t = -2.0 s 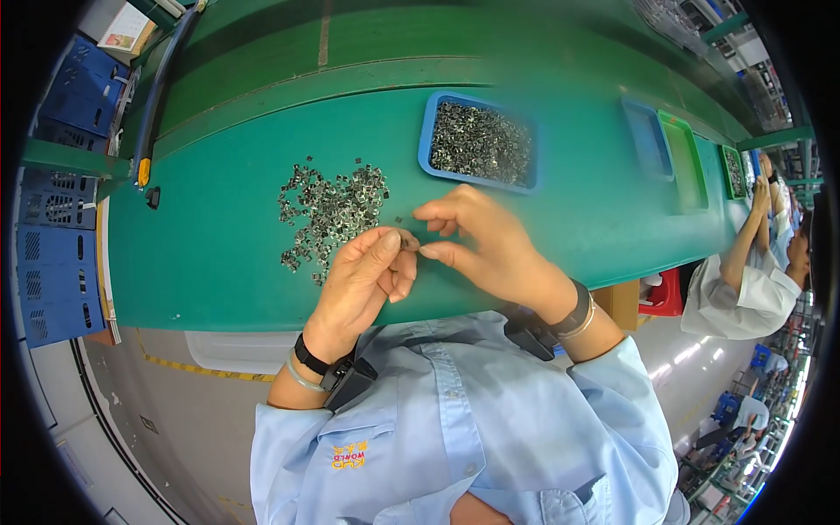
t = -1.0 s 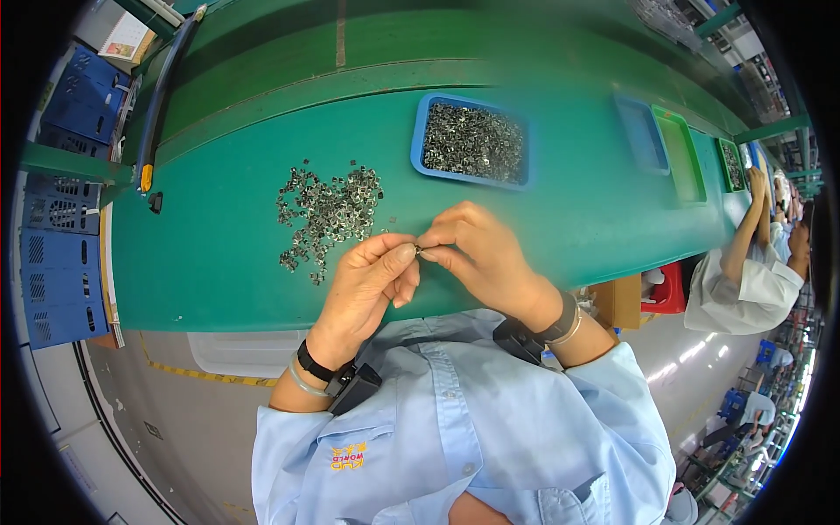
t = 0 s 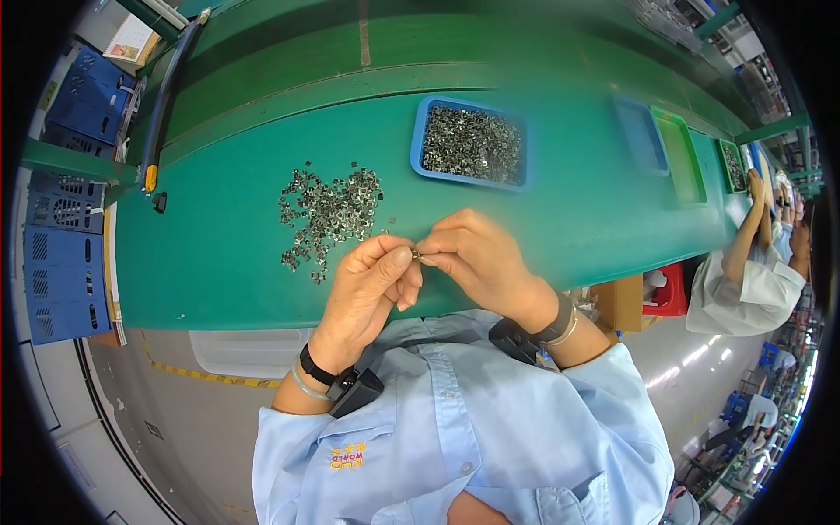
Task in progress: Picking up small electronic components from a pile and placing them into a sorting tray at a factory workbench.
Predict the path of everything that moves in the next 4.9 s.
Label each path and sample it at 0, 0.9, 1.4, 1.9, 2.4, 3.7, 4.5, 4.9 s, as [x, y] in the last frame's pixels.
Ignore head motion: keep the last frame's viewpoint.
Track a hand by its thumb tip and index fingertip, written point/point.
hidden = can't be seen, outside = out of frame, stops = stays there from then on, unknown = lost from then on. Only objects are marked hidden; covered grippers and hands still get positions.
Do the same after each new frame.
small black and silver component: hidden hidden hidden hidden hidden [382, 233] [407, 232] [422, 238]
left hand: [401, 248]/[411, 255] [403, 250]/[409, 254] [403, 243]/[410, 249] [403, 252]/[411, 255] [404, 249]/[410, 256] [321, 245]/[331, 243] [397, 232]/[413, 229] [410, 240]/[424, 233]
right hand: [428, 261]/[426, 248] [426, 262]/[425, 252] [429, 254]/[430, 245] [427, 264]/[430, 254] [426, 264]/[428, 254] [455, 179]/[455, 165] [420, 243]/[419, 226] unknown

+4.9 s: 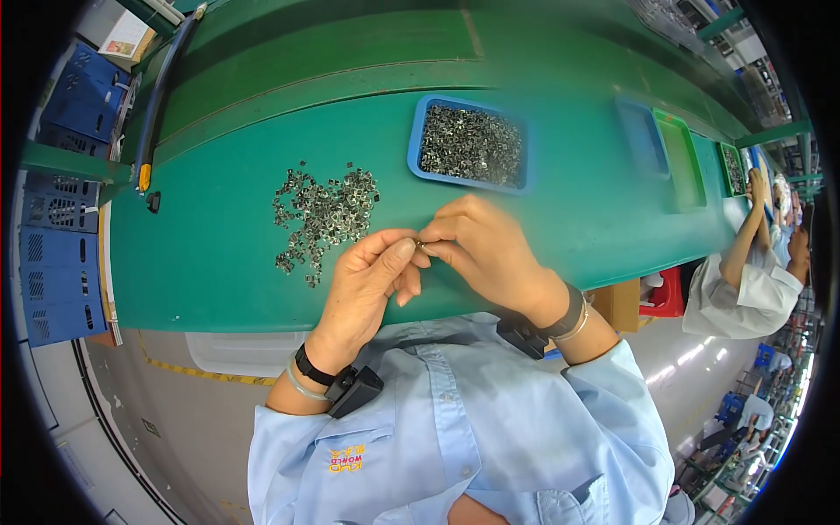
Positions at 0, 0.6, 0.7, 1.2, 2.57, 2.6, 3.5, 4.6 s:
small black and silver component: hidden hidden hidden hidden hidden hidden [381, 232] [410, 254]
left hand: [407, 245]/[420, 238] [407, 245]/[415, 245] [407, 246]/[413, 248] [403, 248]/[406, 255] [402, 256]/[410, 261] [401, 256]/[411, 261] [335, 253]/[348, 250] [398, 251]/[412, 251]

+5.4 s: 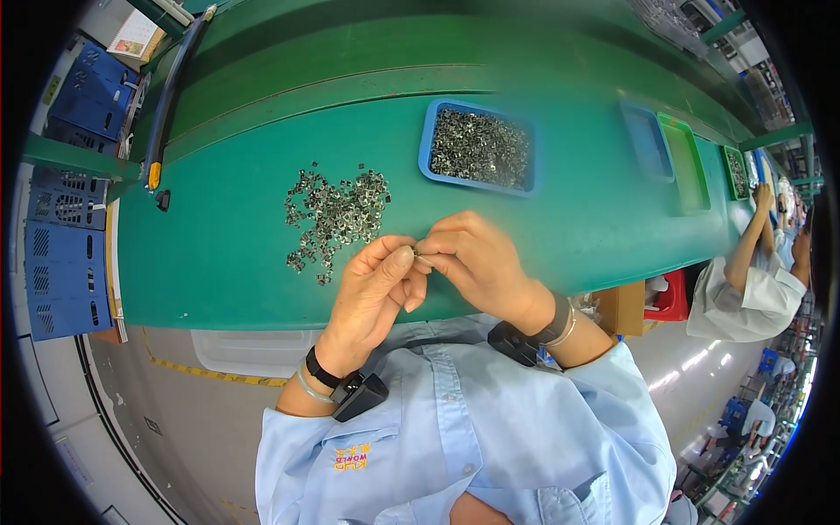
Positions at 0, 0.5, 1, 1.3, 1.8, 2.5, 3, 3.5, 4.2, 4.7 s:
left hand: [402, 249]/[417, 250] [401, 250]/[410, 255] [401, 250]/[405, 259] [401, 248]/[411, 253] [400, 253]/[411, 254] [406, 249]/[416, 261] [408, 252]/[419, 263] [382, 246]/[399, 229] [353, 240]/[367, 218] [398, 240]/[413, 236]
right hand: [426, 259]/[425, 249] [425, 262]/[423, 252] [427, 261]/[424, 248] [427, 262]/[427, 251] [426, 266]/[426, 257] [429, 263]/[428, 255] [430, 266]/[432, 257] [473, 172]/[469, 158] [433, 229]/[423, 215] [423, 248]/[419, 230]

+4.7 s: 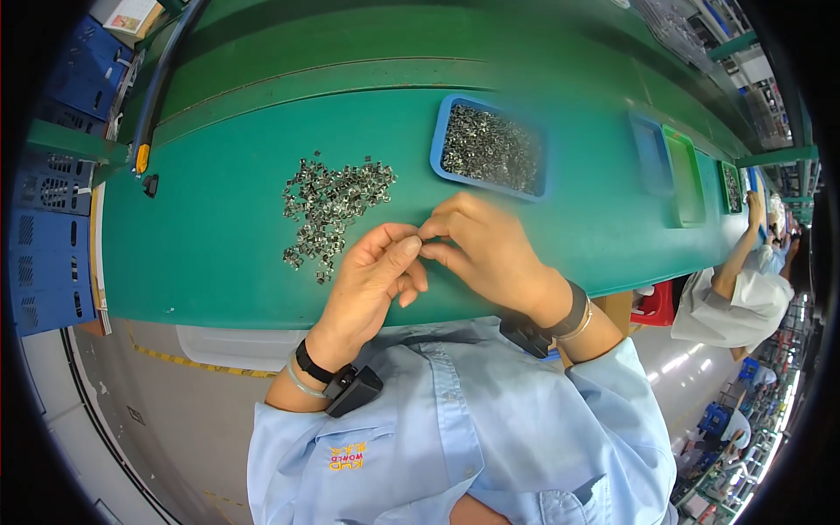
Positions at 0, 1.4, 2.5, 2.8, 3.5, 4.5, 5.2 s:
small black and silver component: [420, 238] [433, 242] [431, 244] [429, 240] [431, 256] [436, 257] hidden
left hand: [409, 239]/[423, 235] [417, 240]/[431, 243] [423, 243]/[425, 247] [420, 240]/[421, 248] [410, 249]/[429, 246] [423, 246]/[433, 263] [362, 225]/[378, 232]
right hand: [433, 248]/[431, 230] [446, 249]/[446, 237] [437, 250]/[437, 241] [438, 248]/[438, 237] [439, 258]/[442, 249] [442, 262]/[446, 252] [495, 166]/[495, 153]

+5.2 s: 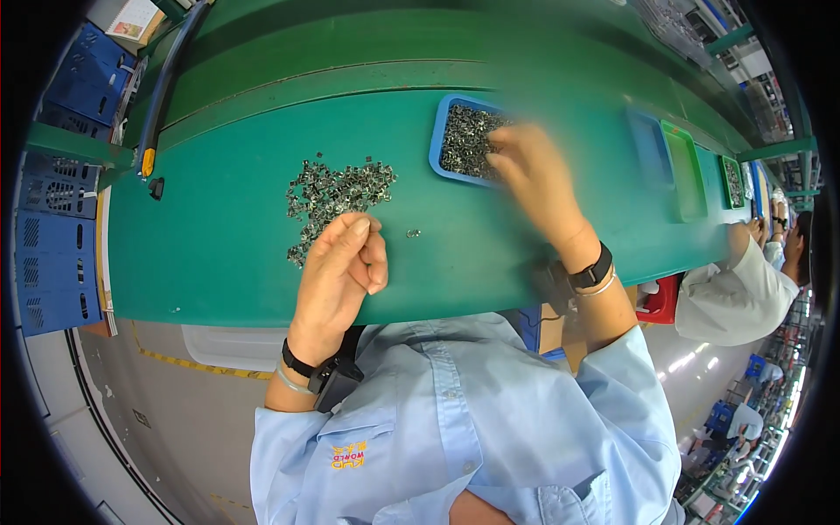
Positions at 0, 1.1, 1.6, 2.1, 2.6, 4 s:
small black and silver component: [413, 234] [447, 243] [450, 246] [450, 246] [442, 248] [446, 259]
left hand: [362, 223]/[378, 230] [434, 237]/[451, 245] [436, 243]/[452, 241] [435, 240]/[443, 245] [427, 241]/[434, 244] [433, 245]/[436, 253]
right hand: [492, 164]/[491, 151] [456, 250]/[459, 235] [459, 250]/[461, 237] [456, 249]/[459, 238] [449, 252]/[452, 240] [451, 260]/[454, 251]

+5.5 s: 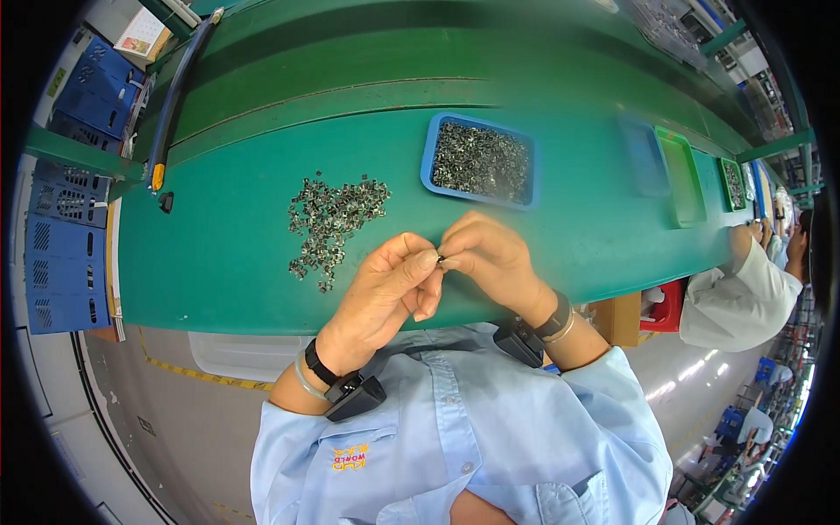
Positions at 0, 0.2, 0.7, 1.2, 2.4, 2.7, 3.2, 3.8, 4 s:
small black and silver component: hidden hidden [407, 248] [414, 250] [432, 243] [428, 245] [433, 255] [429, 261] [425, 266]
left hand: [425, 251]/[433, 262] [402, 241]/[416, 249] [344, 249]/[354, 248] [401, 250]/[416, 248] [421, 244]/[430, 246] [422, 248]/[427, 247] [426, 256]/[424, 258] [414, 259]/[423, 259] [412, 262]/[416, 262]
right hand: [442, 261]/[445, 254] [466, 229]/[467, 220] [419, 249]/[420, 238] [422, 259]/[422, 243] [443, 248]/[438, 235] [440, 251]/[433, 239] [438, 262]/[436, 250] [436, 264]/[435, 253] [433, 271]/[434, 259]

